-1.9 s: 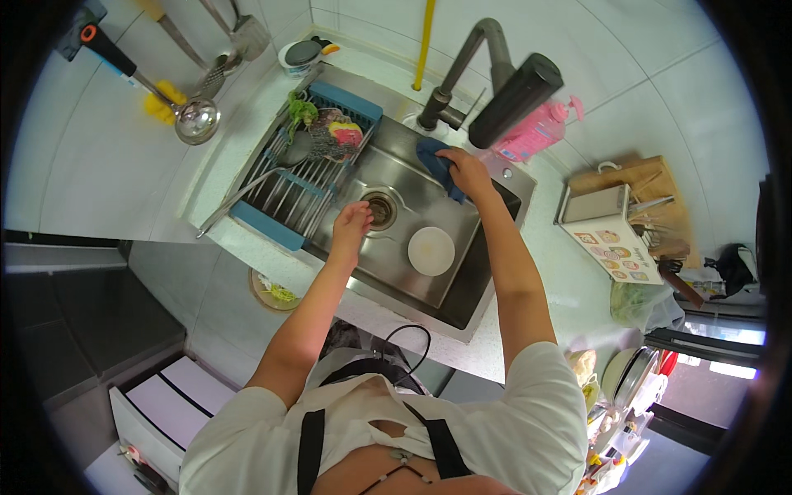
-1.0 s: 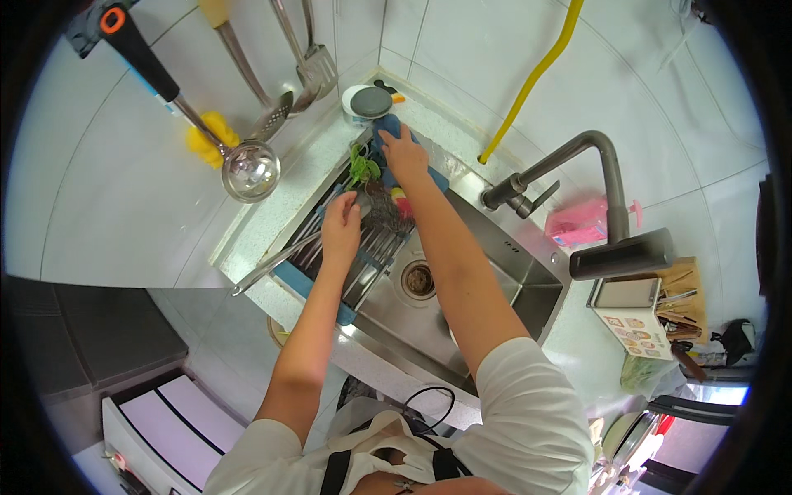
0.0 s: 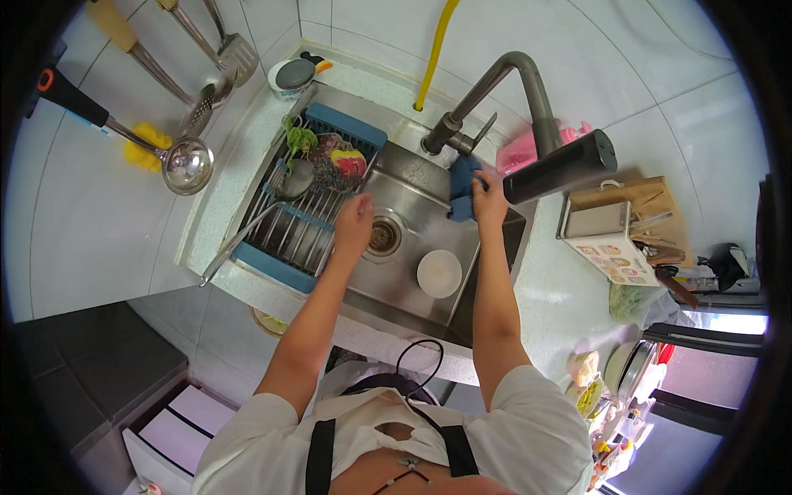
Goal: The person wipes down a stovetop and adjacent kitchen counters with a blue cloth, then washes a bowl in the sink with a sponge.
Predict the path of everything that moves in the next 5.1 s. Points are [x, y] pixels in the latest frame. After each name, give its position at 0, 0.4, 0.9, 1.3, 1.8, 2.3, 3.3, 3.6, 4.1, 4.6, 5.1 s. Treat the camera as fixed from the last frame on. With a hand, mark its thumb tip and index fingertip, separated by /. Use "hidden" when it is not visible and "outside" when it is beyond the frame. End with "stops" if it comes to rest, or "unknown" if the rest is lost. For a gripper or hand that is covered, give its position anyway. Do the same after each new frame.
blue cloth: [462, 187] [451, 168] [411, 154] [409, 171] [493, 239] [501, 287] [453, 285] [450, 273] stops
white bowl: [439, 273] [439, 273] [439, 273] [439, 273] [439, 273] [439, 273] [404, 246] [405, 234] [417, 218] [423, 214] [434, 214]
left hand: [370, 207]/[367, 196] [367, 215]/[366, 206] [362, 224]/[362, 213] [357, 243]/[354, 232] [355, 282]/[353, 271] [416, 267]/[407, 256] [386, 252]/[379, 246] [386, 232]/[385, 226] [397, 213]/[391, 209] [404, 207]/[402, 204] [413, 206]/[411, 204]
right hand: [474, 178]/[479, 169] [451, 162]/[458, 146] [421, 154]/[418, 134] [418, 167]/[415, 153] [507, 245]/[508, 230] [519, 295]/[521, 284] [475, 278]/[474, 267] [494, 236]/[495, 225] [470, 110]/[470, 118] [484, 121]/[476, 129] [488, 119]/[475, 126]

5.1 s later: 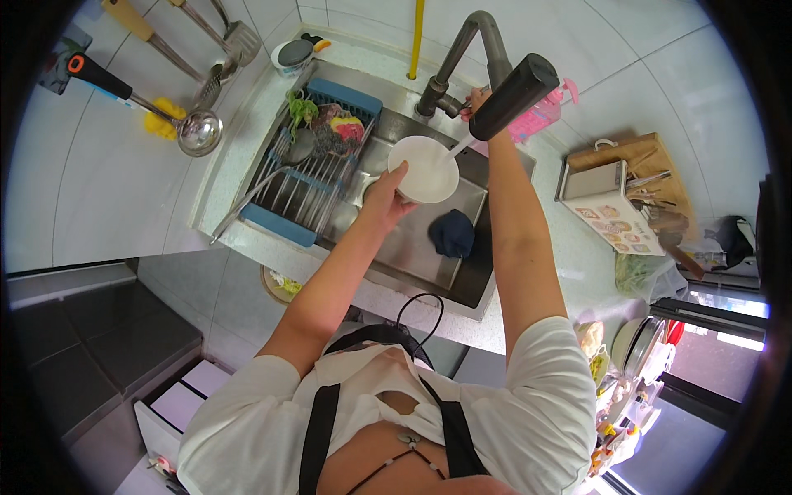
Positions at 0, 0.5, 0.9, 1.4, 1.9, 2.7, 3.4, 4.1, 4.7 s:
white bowl: [423, 170] [430, 165] [445, 169] [394, 187] [363, 207] [404, 172] [442, 147] [438, 158] [435, 161]
yellow and pink sponge: [346, 126] [346, 126] [346, 126] [346, 126] [347, 130] [445, 166] [424, 169] [424, 186] [436, 184]
left hand: [404, 164]/[405, 164] [411, 159]/[414, 157] [438, 153]/[435, 144] [392, 180]/[377, 167] [355, 195]/[348, 188] [383, 153]/[387, 153] [423, 128]/[422, 123] [426, 138]/[427, 134] [420, 140]/[420, 135]
right hand: [480, 86]/[468, 93] [500, 169]/[487, 184] [508, 180]/[494, 183] [413, 165]/[410, 158] [363, 130]/[357, 120] [466, 162]/[456, 151] [426, 182]/[423, 163] [431, 199]/[424, 177] [431, 201]/[427, 177]

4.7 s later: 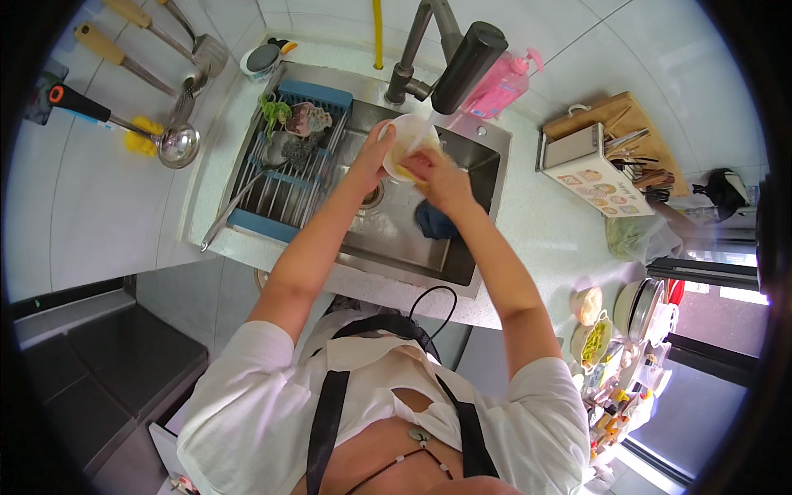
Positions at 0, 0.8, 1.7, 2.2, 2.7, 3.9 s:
white bowl: [410, 145] [407, 151] [412, 147] [411, 148] [412, 157] [388, 169]
yellow and pink sponge: [413, 167] [402, 178] [410, 174] [404, 179] [418, 183] [396, 152]
left hand: [393, 126]/[394, 121] [392, 134]/[384, 131] [395, 147]/[391, 133] [392, 150]/[393, 137] [391, 145]/[396, 143] [383, 163]/[389, 164]
right hand: [411, 185]/[404, 162] [412, 189]/[402, 170] [419, 183]/[407, 168] [418, 187]/[406, 170] [426, 187]/[419, 174] [399, 175]/[407, 145]

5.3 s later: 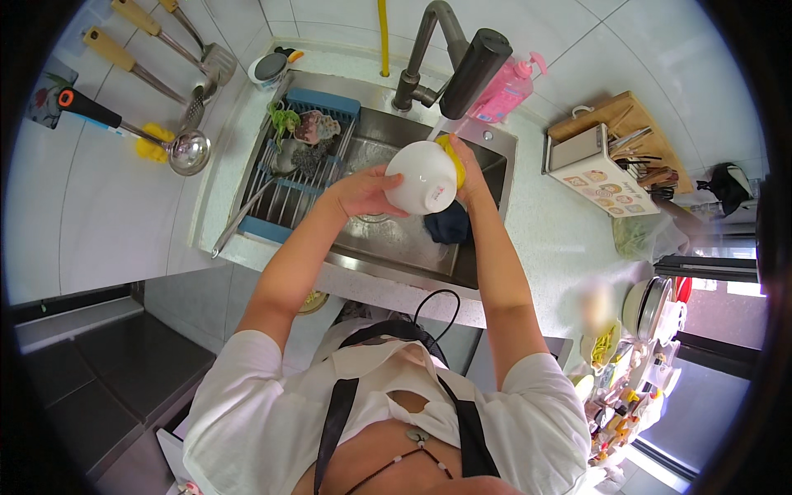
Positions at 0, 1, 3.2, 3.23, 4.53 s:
white bowl: [421, 178] [405, 174] [420, 168] [420, 168] [425, 173]
yellow and pink sponge: [452, 160] [412, 153] [450, 150] [450, 150] [456, 151]
right hand: [450, 135]/[434, 141] [410, 155]/[409, 138] [451, 125]/[434, 130] [449, 124]/[432, 129] [460, 127]/[440, 131]

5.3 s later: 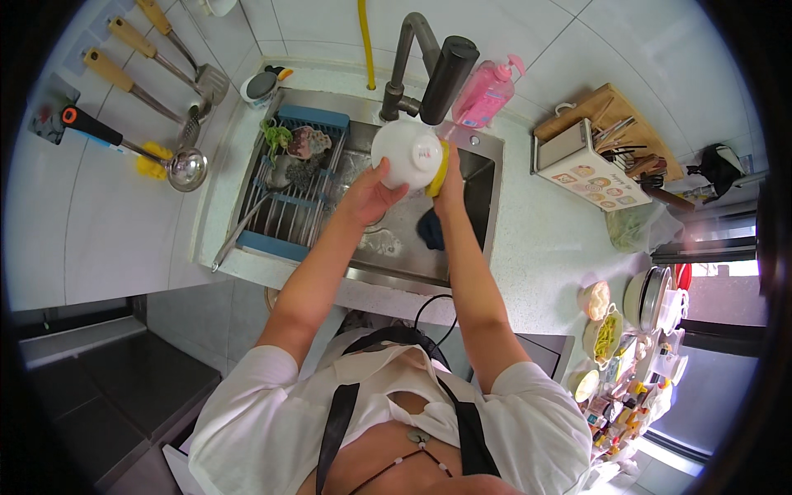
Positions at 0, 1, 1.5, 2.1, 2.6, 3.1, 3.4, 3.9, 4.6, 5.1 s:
white bowl: [406, 153] [393, 160] [389, 167] [405, 162] [398, 159] [411, 169] [414, 167] [414, 163] [409, 159] [413, 165]
yellow and pink sponge: [438, 171] [417, 173] [407, 170] [422, 193] [443, 209] [442, 217] [439, 216] [434, 216] [427, 219] [435, 215]
left hand: [383, 160]/[398, 154] [384, 162]/[396, 158] [389, 175]/[398, 171] [405, 185]/[408, 182] [396, 196]/[392, 195] [388, 196]/[387, 196] [395, 195]/[395, 192] [402, 158]/[400, 156] [391, 160]/[390, 156] [402, 158]/[402, 140]
right hand: [449, 146]/[434, 137] [419, 183]/[423, 155] [400, 178]/[408, 147] [437, 160]/[422, 164] [437, 185]/[431, 191] [425, 181]/[423, 198] [426, 185]/[420, 190] [438, 177]/[446, 163] [421, 179]/[434, 164] [418, 178]/[416, 179]

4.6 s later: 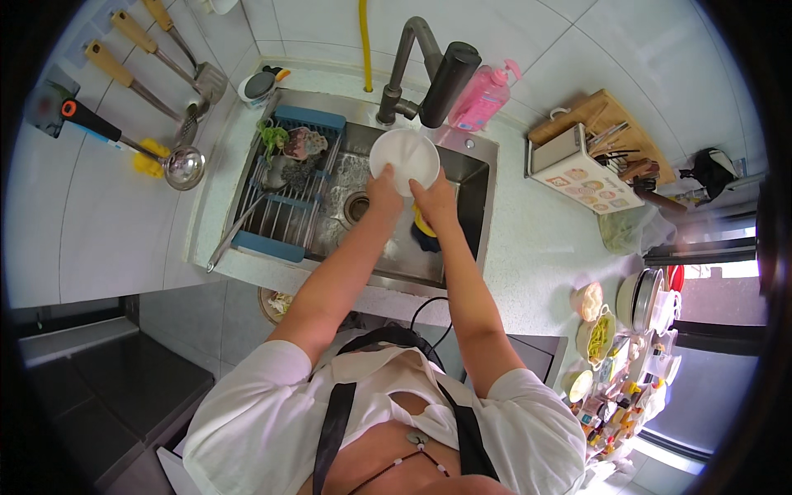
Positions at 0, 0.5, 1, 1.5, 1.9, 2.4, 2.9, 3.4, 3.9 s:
white bowl: [405, 161] [409, 167] [403, 164] [408, 157] [395, 161] [407, 181] [405, 176] [412, 191] [450, 211]
yellow and pink sponge: [422, 220] [430, 217] [423, 214] [427, 206] [417, 208] [426, 228] [425, 225] [440, 235] [460, 260]
left hand: [387, 162]/[386, 158] [399, 160]/[399, 142] [385, 150]/[383, 143] [391, 160]/[388, 154] [374, 167]/[372, 155] [382, 183]/[381, 166] [385, 183]/[381, 169] [387, 188]/[390, 173] [430, 201]/[432, 193]
right hand: [417, 181]/[430, 166] [413, 180]/[412, 181] [417, 175]/[420, 175] [427, 164]/[435, 160] [412, 164]/[417, 166] [419, 188]/[423, 188] [420, 181]/[427, 179] [433, 201]/[434, 192] [465, 225]/[469, 214]

